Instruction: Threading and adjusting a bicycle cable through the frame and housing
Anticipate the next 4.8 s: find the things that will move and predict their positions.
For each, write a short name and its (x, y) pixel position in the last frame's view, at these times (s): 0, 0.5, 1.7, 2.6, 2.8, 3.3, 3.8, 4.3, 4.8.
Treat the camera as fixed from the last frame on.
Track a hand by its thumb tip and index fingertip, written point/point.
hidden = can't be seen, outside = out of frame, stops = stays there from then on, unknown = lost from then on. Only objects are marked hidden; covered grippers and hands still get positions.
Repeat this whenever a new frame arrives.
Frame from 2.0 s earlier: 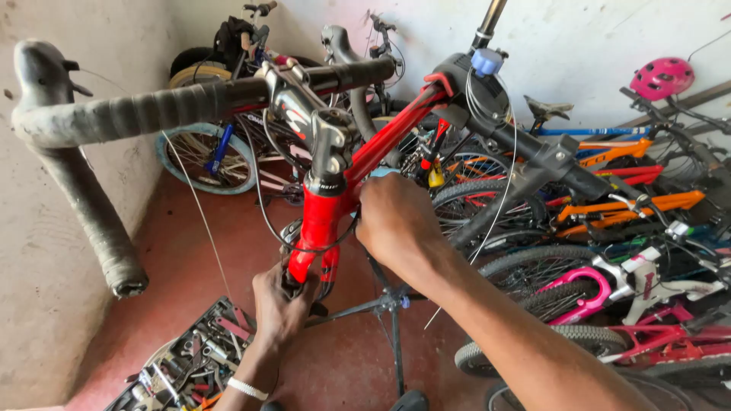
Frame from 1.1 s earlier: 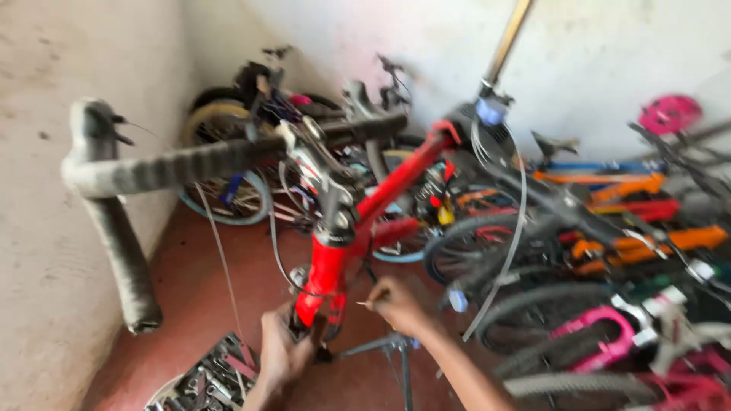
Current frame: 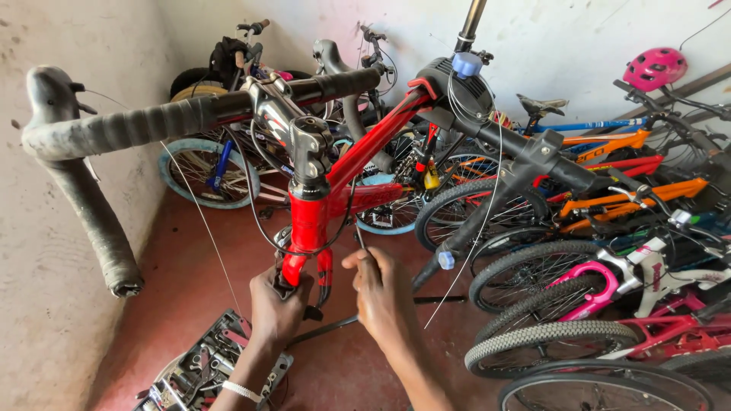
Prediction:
small red-handled tool: (361, 241) hidden hidden hidden hidden hidden hidden (347, 248) hidden
right hand: (363, 258)/(346, 271) (339, 243)/(337, 237) (364, 228)/(372, 234) (356, 231)/(350, 221) (377, 235)/(384, 224) (369, 214)/(368, 217) (329, 259)/(332, 240) (337, 266)/(342, 266) (346, 239)/(357, 252)

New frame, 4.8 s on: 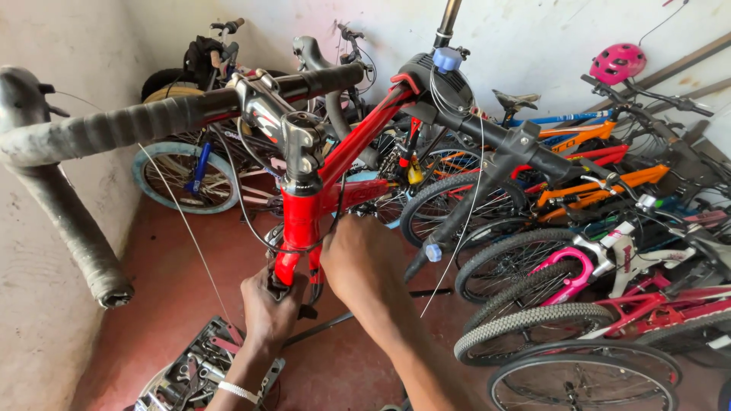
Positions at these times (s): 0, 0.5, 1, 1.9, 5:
thin steel inner cable: (192, 236) (192, 236) (192, 236) (192, 236) (153, 263)
black cable housing: hidden hidden hidden (418, 254) (287, 380)
dark greasy rag: (291, 299) (291, 301) (287, 304) (263, 322) (233, 404)
left hand: (298, 284)/(295, 287) (298, 286)/(299, 281) (310, 286)/(296, 277) (279, 287)/(281, 297) (202, 369)/(218, 376)
right hand: (336, 238)/(348, 251) (330, 266)/(332, 266) (476, 231)/(470, 240) (402, 241)/(391, 231) unknown

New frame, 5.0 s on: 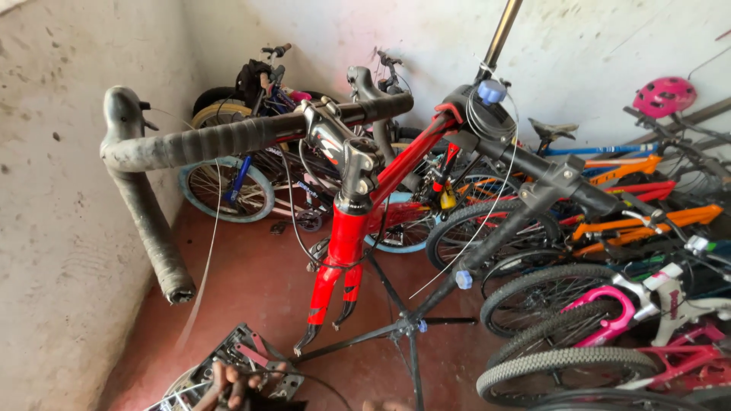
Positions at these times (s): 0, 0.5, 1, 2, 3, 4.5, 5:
thin steel inner cable: (210, 257) (226, 330) (154, 323) (210, 288) (245, 228) (248, 163) (385, 271)
black cable housing: (320, 381) (316, 390) (322, 371) (341, 317) (465, 274) (398, 306) (379, 259)
dark greasy rag: (268, 400) (305, 398) (222, 359) (271, 322) (418, 305) (347, 284) (330, 256)
small red-handled tool: hidden hidden hidden (454, 354) (503, 308) hidden hidden
left hand: (241, 362)/(257, 370) (306, 368)/(325, 371) (196, 320)/(221, 308) (242, 284)/(251, 269) (398, 245)/(421, 261) (304, 228)/(340, 246) (306, 164)/(324, 182)

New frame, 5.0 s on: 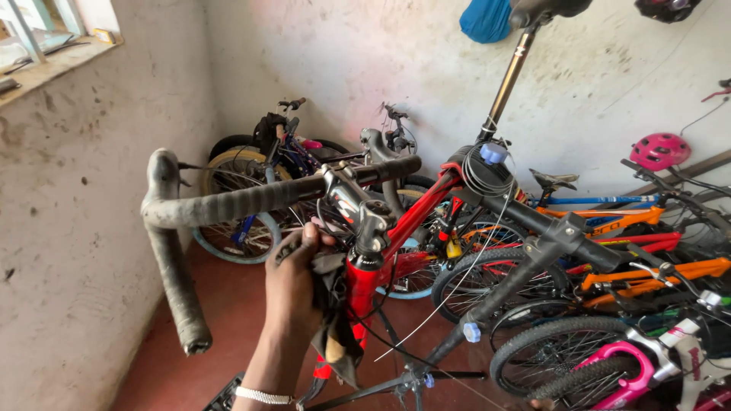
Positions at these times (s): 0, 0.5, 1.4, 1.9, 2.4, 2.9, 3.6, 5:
thin steel inner cable: (383, 321) (464, 387) (291, 341) (307, 363) outside (388, 334) (381, 355) (376, 324)
black cable housing: (383, 320) (356, 320) (303, 249) (303, 249) (303, 249) (303, 249) (303, 249) (299, 258)
dark greasy rag: (333, 314) (327, 316) outside outside outside (370, 401) outside (339, 386)
small red-handled tool: hidden hidden (471, 400) (454, 392) (437, 385) (429, 385) (415, 384) hidden
left hand: (313, 222)/(330, 239) (290, 215)/(308, 230) outside/(369, 398) (410, 354)/(400, 352) outside (397, 347)/(406, 337) (314, 407)/outside (323, 320)/(329, 318)

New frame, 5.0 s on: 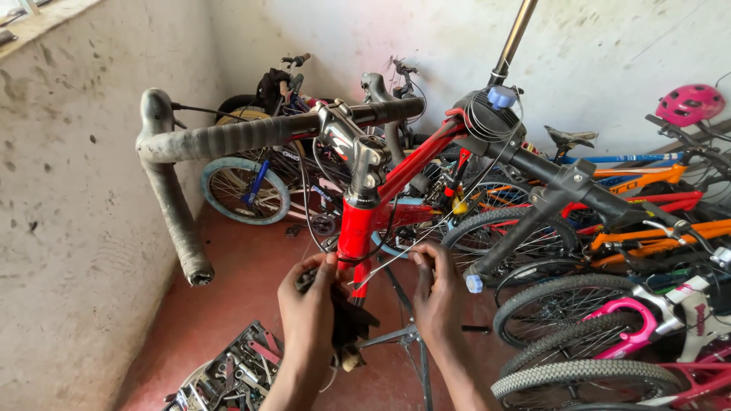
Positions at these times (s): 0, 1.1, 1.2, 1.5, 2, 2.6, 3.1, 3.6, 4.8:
thin steel inner cable: (383, 266) (371, 338) (379, 342) (376, 309) (329, 344) (388, 275) (382, 315) (411, 261) (461, 300)
black cable housing: (304, 188) (313, 186) (313, 186) (310, 187) (317, 187) (319, 191) (318, 190) (310, 194) (286, 209)
dark greasy rag: (346, 320) (348, 267) (348, 267) (348, 272) (349, 279) (352, 291) (350, 291) (329, 298) (319, 328)
small red-handled tool: hidden hidden hidden hidden hidden (400, 280) (428, 339) (416, 299) (450, 386)
left hand: (331, 259)/(337, 260) (369, 219)/(366, 229) (369, 219)/(365, 228) (373, 221)/(368, 231) (371, 225)/(367, 238) (370, 235)/(371, 254) (366, 237)/(369, 252) (345, 252)/(343, 247) (342, 307)/(347, 302)
right hand: (418, 261)/(417, 250) (402, 233)/(394, 234) (403, 232)/(394, 232) (401, 233)/(391, 231) (385, 241)/(375, 236) (406, 237)/(400, 238) (463, 317)/(440, 313) (428, 271)/(430, 276) (466, 353)/(463, 355)

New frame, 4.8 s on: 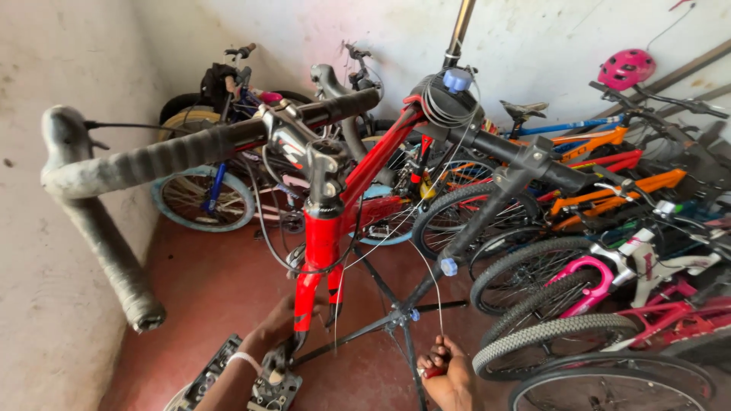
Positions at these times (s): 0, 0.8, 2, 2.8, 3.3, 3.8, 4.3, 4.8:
thin steel inner cable: (435, 285) (387, 255) (391, 274) (446, 276) (440, 268) (430, 279) (436, 293) (440, 293)
dark greasy rag: (297, 337) hidden outside hidden hidden (329, 410) (344, 387) (326, 385)
small red-handled tool: (434, 371) (398, 316) (420, 338) (476, 351) (484, 354) (467, 366) (476, 385) (482, 387)
left hand: (317, 311)/(322, 305) (295, 393)/(297, 353) (300, 376)/(298, 366) (284, 375)/(285, 338) (309, 406)/(303, 408) (329, 382)/(301, 360) (336, 356)/(329, 351) unknown
right hand: (446, 336)/(443, 339) (414, 274)/(407, 274) (430, 294)/(423, 296) (492, 311)/(485, 310) (498, 311)/(493, 313) (481, 324)/(477, 323) (489, 344)/(484, 343) (499, 349)/(494, 350)

